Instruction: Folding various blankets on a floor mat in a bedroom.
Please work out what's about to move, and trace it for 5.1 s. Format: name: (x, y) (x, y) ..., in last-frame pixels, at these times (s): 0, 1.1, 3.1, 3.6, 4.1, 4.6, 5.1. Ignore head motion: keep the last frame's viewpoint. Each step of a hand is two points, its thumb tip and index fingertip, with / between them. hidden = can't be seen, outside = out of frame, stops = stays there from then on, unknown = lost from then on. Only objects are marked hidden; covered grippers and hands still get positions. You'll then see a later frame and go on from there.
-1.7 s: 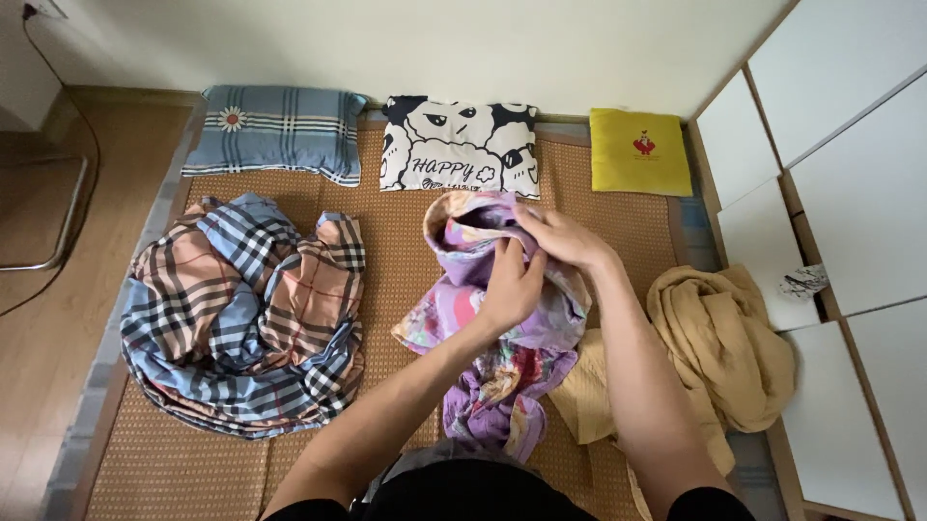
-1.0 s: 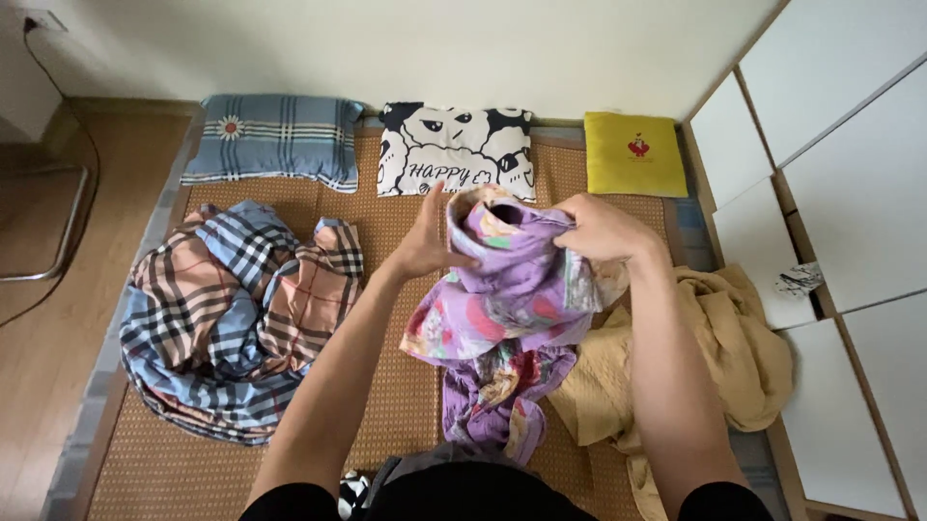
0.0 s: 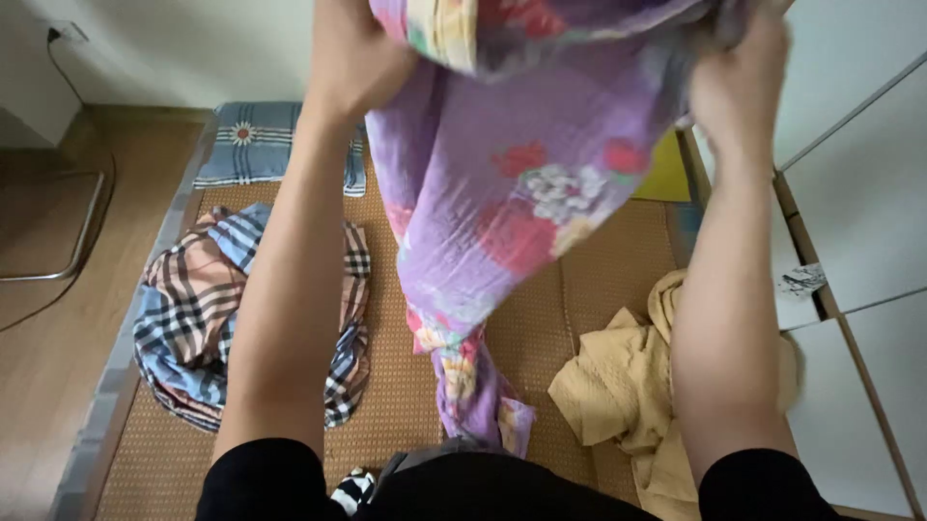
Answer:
purple floral blanket: (500, 188) (497, 284) (488, 170) (490, 73) (505, 177) (483, 282) (458, 319)
left hand: (427, 18)/outside (437, 236)/(441, 210) outside unknown
right hand: (717, 39)/(713, 14) (577, 241)/(573, 228) (635, 32)/outside outside (678, 75)/(667, 24) (594, 222)/(578, 211) (546, 379)/(534, 372)

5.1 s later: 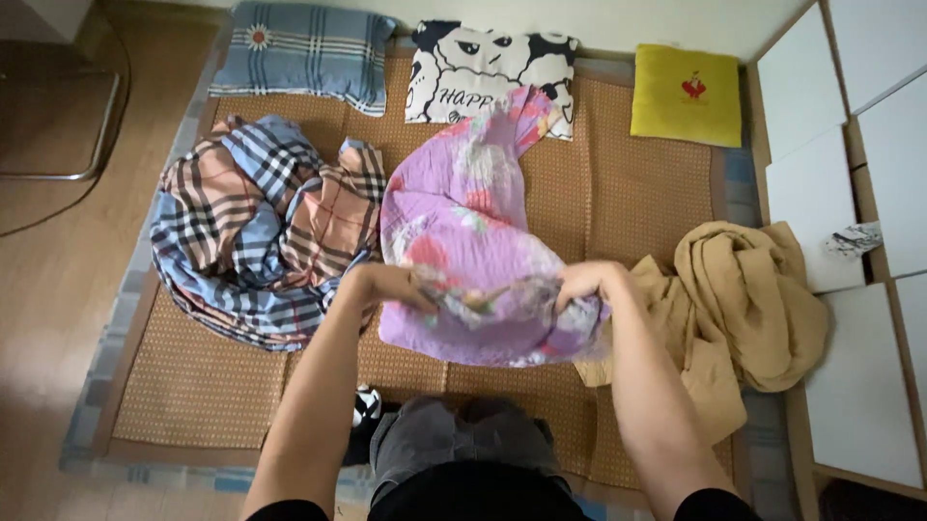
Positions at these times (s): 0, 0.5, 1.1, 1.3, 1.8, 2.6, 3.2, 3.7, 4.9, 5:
purple floral blanket: (475, 246) (466, 239) (463, 254) (464, 246) outside (512, 243) (465, 245) (468, 198) (468, 233) (467, 234)
left hand: (436, 314)/(456, 292) (433, 314)/(429, 259) (421, 373)/(416, 358) (422, 288)/(425, 277) outside (412, 291)/(457, 194) (411, 293)/(419, 283) (382, 133)/(356, 115) (466, 332)/(456, 280) (467, 332)/(456, 284)
right hand: (559, 311)/(548, 305) (542, 280)/(542, 277) (529, 364)/(534, 357) (520, 284)/(512, 274) outside (642, 218)/(629, 182) (555, 292)/(567, 291) (532, 109)/(541, 98) (480, 291)/(495, 286) (477, 303)/(496, 292)

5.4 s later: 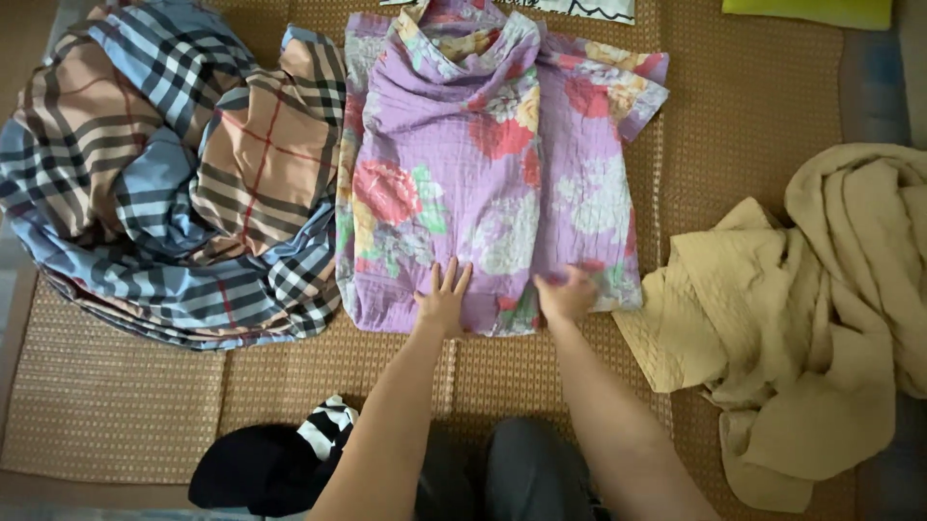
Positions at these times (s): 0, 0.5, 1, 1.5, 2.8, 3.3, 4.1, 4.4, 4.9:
purple floral blanket: (490, 171) (494, 177) (480, 171) (480, 198) (517, 152) (511, 99) (504, 124) (502, 124) (510, 126)
left hand: (473, 342)/(469, 263) (488, 311)/(467, 247) (483, 341)/(472, 269) (478, 375)/(475, 322) (452, 191)/(447, 187) (437, 73)/(430, 42) (440, 161)/(434, 155) (465, 148)/(457, 128) (523, 146)/(485, 104)
right hand: (525, 279)/(552, 268) (552, 267)/(581, 280) (521, 274)/(526, 272) (530, 303)/(532, 306) (603, 240)/(586, 254) (684, 94)/(675, 95) (574, 177)/(583, 173) (566, 167)/(589, 154) (570, 157)/(603, 131)

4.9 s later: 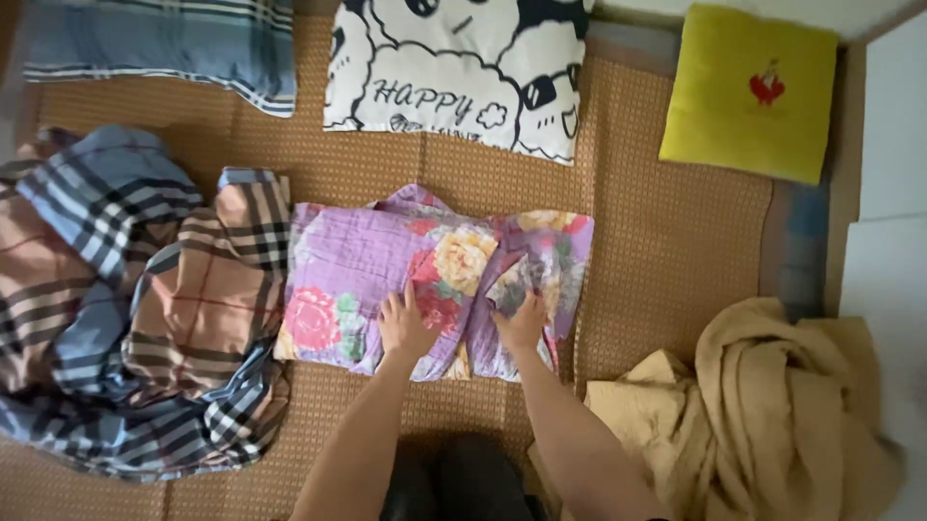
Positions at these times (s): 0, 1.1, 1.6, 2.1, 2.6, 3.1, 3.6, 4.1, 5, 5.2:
purple floral blanket: (435, 289) (437, 274) (444, 289) (412, 312) (416, 303) (420, 304) (414, 302) (414, 303) (400, 319) (395, 320)
left hand: (441, 324)/(406, 279) (476, 323)/(465, 278) (472, 312)/(455, 277) (412, 302)/(415, 291) (410, 302)/(391, 285) (459, 313)/(468, 305) (422, 298)/(402, 292) (451, 301)/(453, 287) (379, 322)/(345, 294) (363, 313)/(356, 303)
right hand: (495, 312)/(529, 288) (549, 295)/(565, 319) (600, 294)/(607, 294) (385, 370)/(384, 324) (469, 316)/(506, 298) (447, 300)/(452, 291) (500, 289)/(510, 287) (492, 316)/(488, 315) (371, 377)/(372, 365) (403, 305)/(417, 301)

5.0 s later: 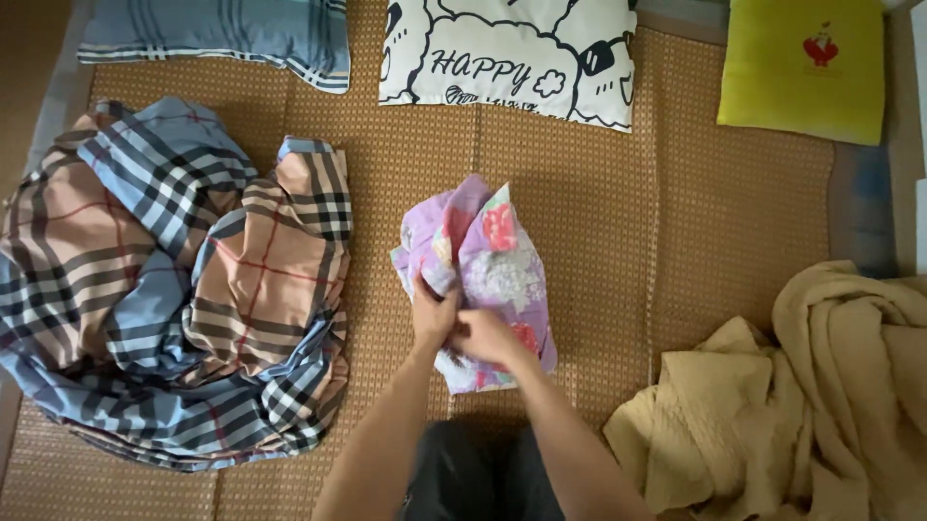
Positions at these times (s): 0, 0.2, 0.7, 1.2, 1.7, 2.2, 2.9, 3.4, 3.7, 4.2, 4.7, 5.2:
purple floral blanket: (478, 282) (471, 284) (487, 292) (483, 286) (458, 181) (475, 105) outside outside outside outside outside outside
left hand: (458, 285)/(420, 259) (433, 285)/(423, 277) (440, 278)/(399, 287) (467, 285)/(459, 285) (449, 197)/(459, 207) (466, 122)/(478, 130) outside outside (537, 3)/outside (528, 20)/outside (427, 104)/(426, 96) (254, 232)/(227, 239)
right hand: (452, 339)/(452, 328) (491, 259)/(505, 254) (450, 282)/(433, 266) (501, 274)/(511, 264) (468, 153)/(492, 119) (493, 82)/(510, 32) outside outside outside (537, 6)/outside (419, 94)/(415, 93) (302, 218)/(298, 200)

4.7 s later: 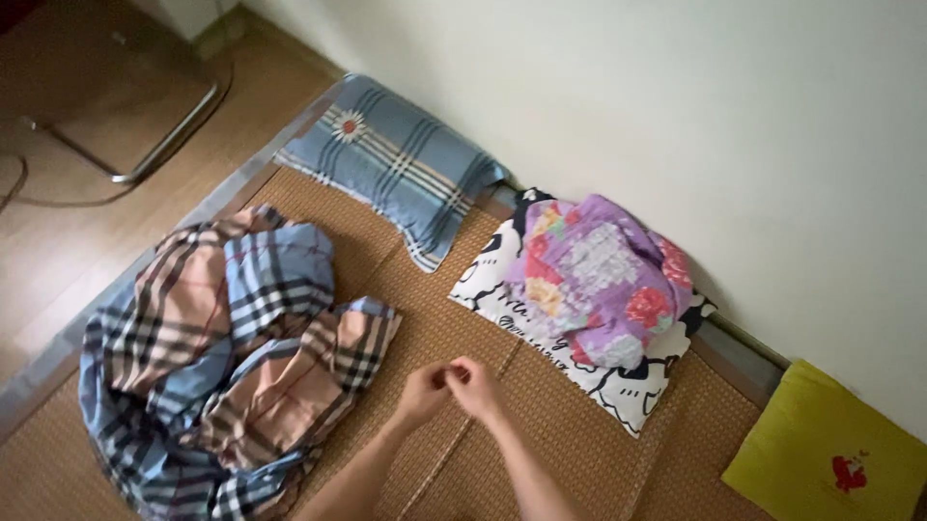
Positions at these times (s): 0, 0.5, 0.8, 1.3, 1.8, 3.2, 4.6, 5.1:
blue and peach plaid blanket: (229, 362) (229, 362) (330, 353) (330, 360) (346, 355) (416, 260) (434, 341) (428, 348)
left hand: (453, 381)/(458, 369) (268, 391)/(246, 383) (229, 384)/(165, 391) (299, 383)/(295, 395) (273, 300)/(288, 311) outside outside outside
right hand: (450, 372)/(450, 367) (309, 401)/(317, 382) (265, 413)/(257, 368) (365, 401)/(373, 401) (434, 391)/(454, 352) (598, 294)/(574, 257) (499, 518)/(521, 455) outside

